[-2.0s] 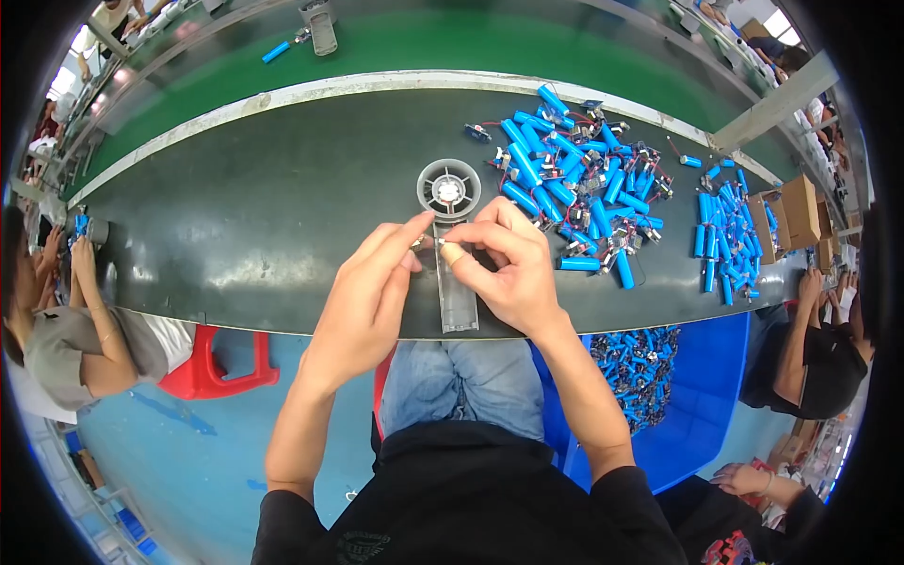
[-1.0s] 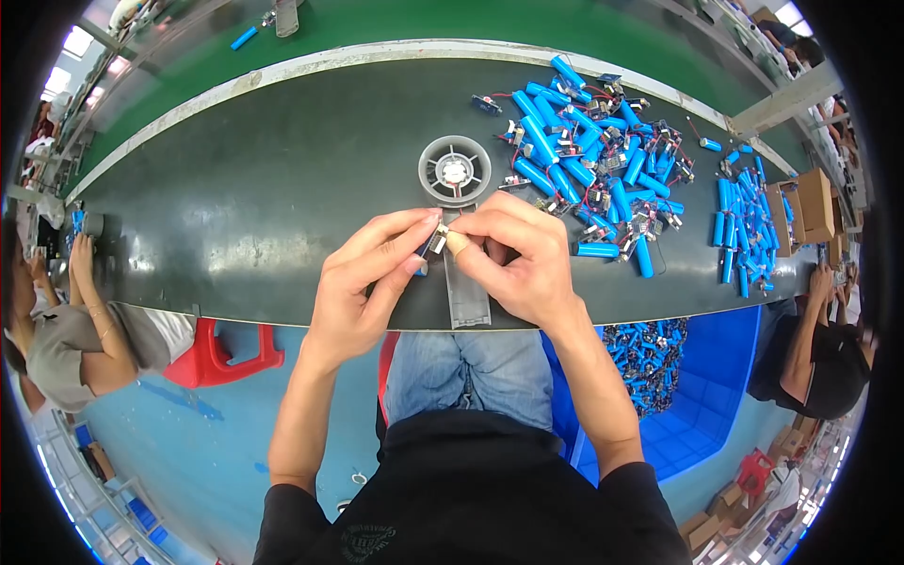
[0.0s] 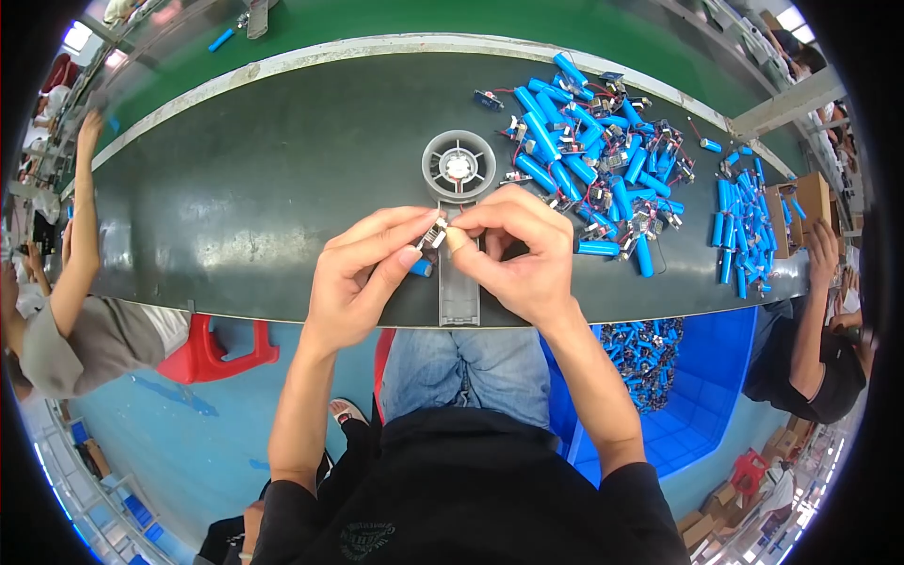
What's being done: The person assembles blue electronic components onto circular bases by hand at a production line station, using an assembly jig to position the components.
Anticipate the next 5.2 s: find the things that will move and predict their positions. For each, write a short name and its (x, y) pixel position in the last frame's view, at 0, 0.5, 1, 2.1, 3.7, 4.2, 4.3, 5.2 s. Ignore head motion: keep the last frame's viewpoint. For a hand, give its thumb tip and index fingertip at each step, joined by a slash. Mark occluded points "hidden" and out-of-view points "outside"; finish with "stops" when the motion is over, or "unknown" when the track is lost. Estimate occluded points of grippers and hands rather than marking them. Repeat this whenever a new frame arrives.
gray handheld fan housing: (459, 212) (459, 212) (459, 212) outside outside stops
blue battery with wired circuit board: (422, 263) (383, 290) (375, 298) (382, 15) outside stops
pile of blue batteries with circuit boards: (595, 162) (595, 162) (595, 162) (595, 162) (574, 162) (602, 153) (606, 155) (613, 157)
left hand: (412, 252)/(436, 219) (412, 256)/(436, 222) (410, 261)/(437, 227) outside (612, 102)/(603, 80) (565, 132)/(565, 67) (524, 192)/(538, 80) (546, 151)/(545, 93)
right hand: (455, 237)/(456, 225) (451, 238)/(456, 229) (447, 243)/(455, 232) outside (593, 213)/(646, 138) (630, 201)/(656, 141) (655, 147)/(673, 112) (649, 170)/(653, 151)

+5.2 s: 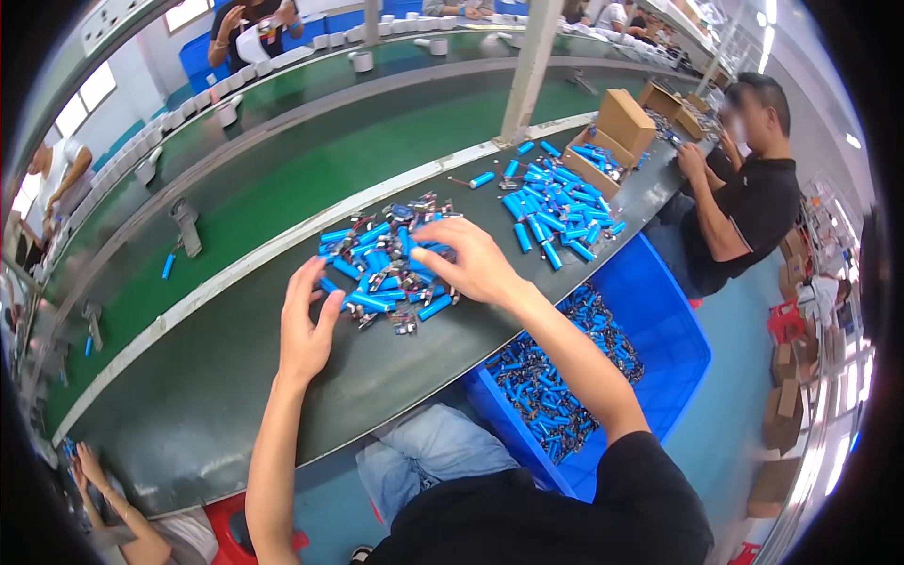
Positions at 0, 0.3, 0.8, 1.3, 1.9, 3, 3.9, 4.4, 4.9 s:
blue battery with wired circuit board: hidden hidden hidden hidden (358, 225) (378, 216) (257, 321) (276, 308) (276, 312)
left hand: (342, 297)/(322, 258) (322, 278)/(293, 251) (351, 231)/(334, 214) (244, 288)/(246, 316) (260, 287)/(260, 313) (396, 230)/(381, 200) (227, 293)/(223, 267) (251, 289)/(246, 277) (246, 295)/(239, 289)
right hand: (420, 254)/(421, 236) (447, 329)/(457, 260) (460, 297)/(476, 251) (478, 262)/(483, 247) (372, 203)/(380, 199) (384, 166)/(381, 160) (268, 249)/(247, 272) (272, 327)/(268, 299) (271, 332)/(268, 298)

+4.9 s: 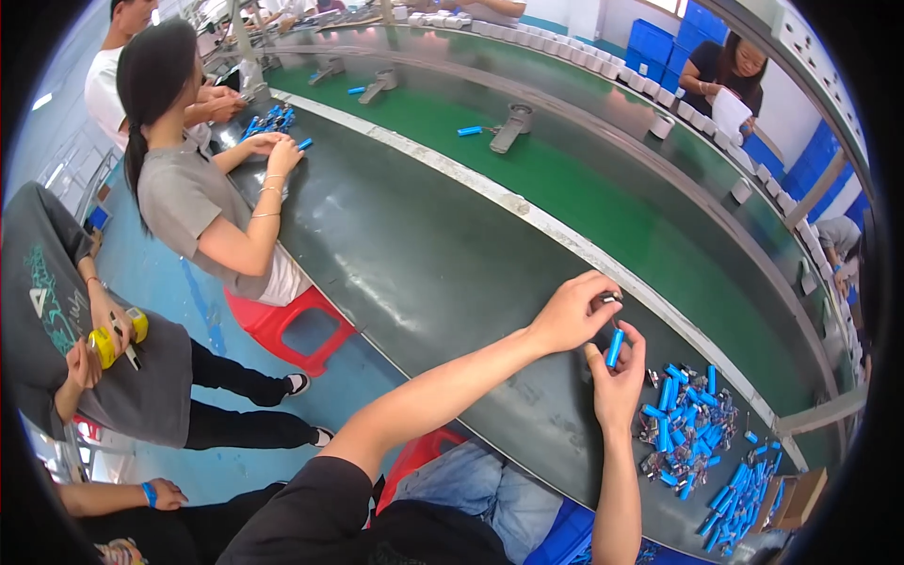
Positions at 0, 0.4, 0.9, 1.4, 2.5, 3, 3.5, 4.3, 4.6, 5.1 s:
blue battery with wired circuit board: (614, 345) (593, 318) (580, 322) (575, 317) (571, 321) (602, 271) (612, 285) (610, 289) (617, 292) (583, 284)
left hand: (616, 308)/(617, 295) (602, 295)/(602, 282) (584, 280)/(588, 265) (586, 271)/(590, 262) (588, 277)/(592, 267) (610, 276)/(610, 266) (618, 292)/(610, 283) (618, 299)/(613, 287) (623, 300)/(617, 287) (598, 285)/(583, 282)
right hand: (594, 348)/(617, 326) (599, 330)/(597, 319) (576, 331)/(583, 321) (566, 335)/(571, 342) (563, 340)/(568, 350) (485, 496)/(485, 488) (494, 427)/(498, 424) (498, 428)/(501, 420) (484, 479)/(492, 470) (588, 449)/(590, 449)

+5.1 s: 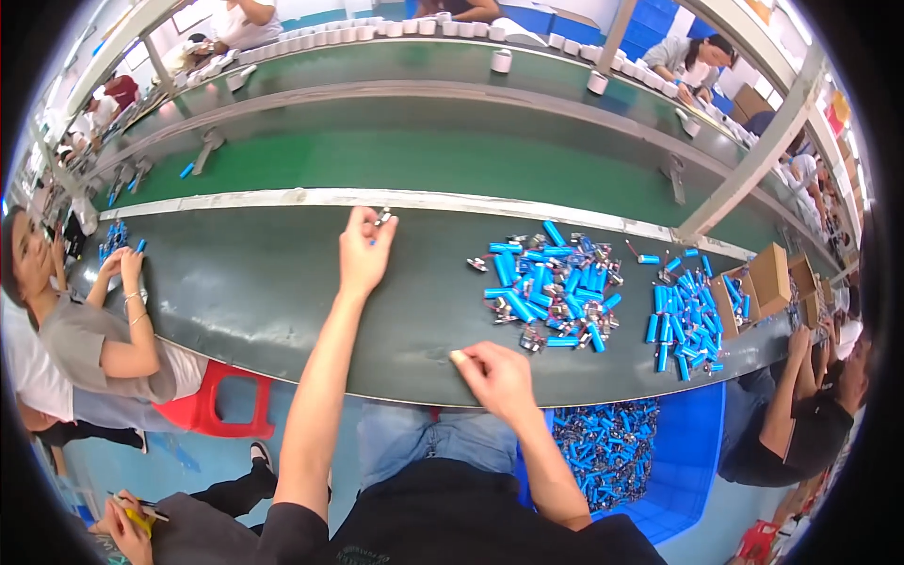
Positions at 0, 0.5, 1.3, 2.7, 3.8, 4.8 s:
blue battery with wired circuit board: (379, 226) (376, 219) (385, 233) (395, 271) (419, 249) (419, 270)
left hand: (392, 220)/(378, 225) (391, 216)/(390, 229) (402, 222)/(392, 238) (412, 259)/(413, 258) (412, 261)/(417, 239) (435, 261)/(431, 242)
right hand: (458, 358)/(466, 356) (455, 352)/(464, 355) (490, 284)/(497, 272) (419, 251)/(420, 251) (419, 254)/(424, 242) (443, 254)/(441, 243)

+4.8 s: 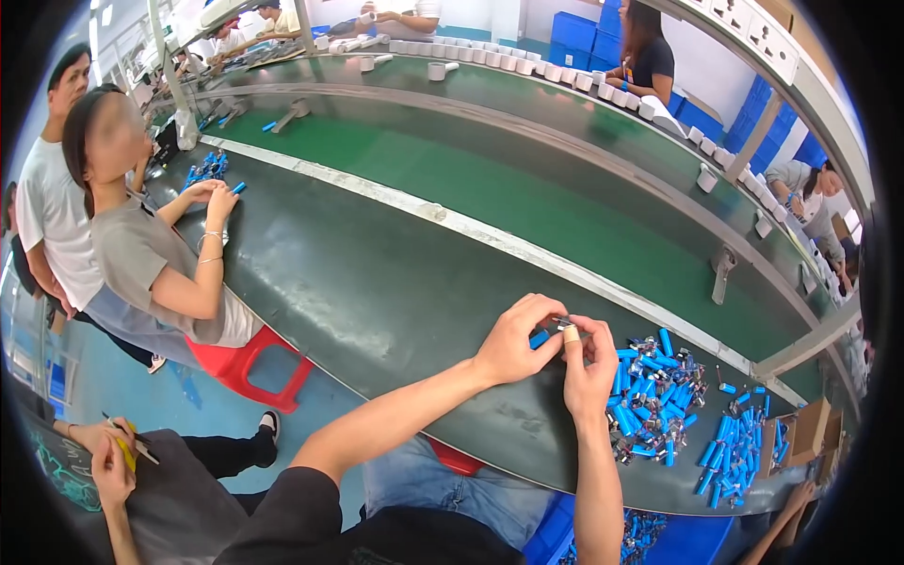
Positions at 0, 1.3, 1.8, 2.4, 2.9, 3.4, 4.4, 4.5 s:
blue battery with wired circuit board: (541, 338) (537, 344) (555, 324) (553, 325) (557, 309) stops
left hand: (560, 335)/(564, 316) (557, 339)/(563, 322) (552, 335)/(559, 316) (549, 332)/(559, 317) (561, 316)/(560, 307) stops
right hand: (570, 330)/(570, 319) (565, 333)/(571, 318) (566, 332)/(569, 324) (565, 332)/(567, 323) (625, 386)/(629, 367) (641, 449)/(643, 426) (583, 479)/(577, 462) (581, 480)/(575, 463)

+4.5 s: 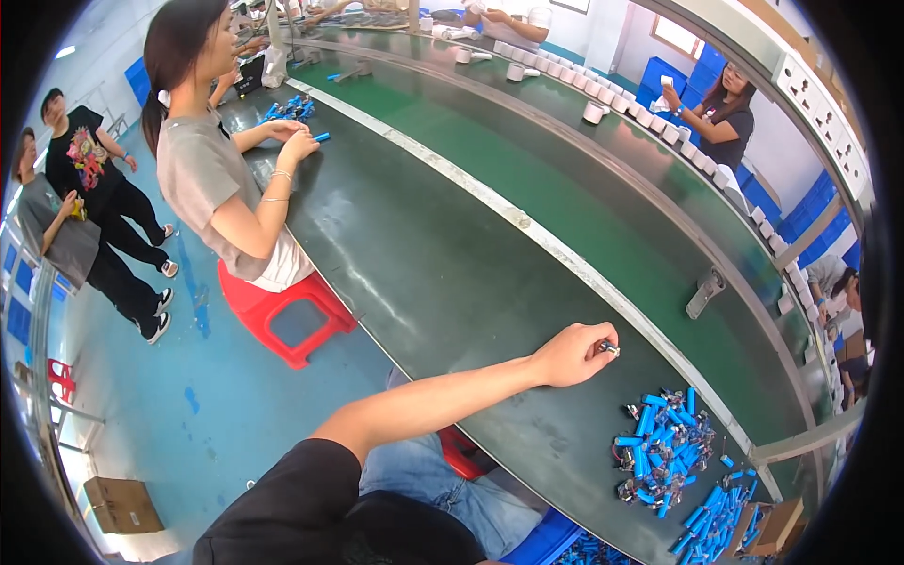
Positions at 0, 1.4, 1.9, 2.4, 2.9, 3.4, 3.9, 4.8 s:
blue battery with wired circuit board: (607, 347) (583, 374) (590, 385) (588, 381) (589, 381) (589, 379) (582, 377) (579, 376)
right hand: (602, 503)/(597, 488) (617, 366)/(620, 355) (619, 369)/(626, 356) (617, 372)/(626, 356) (616, 371)/(625, 358) stops

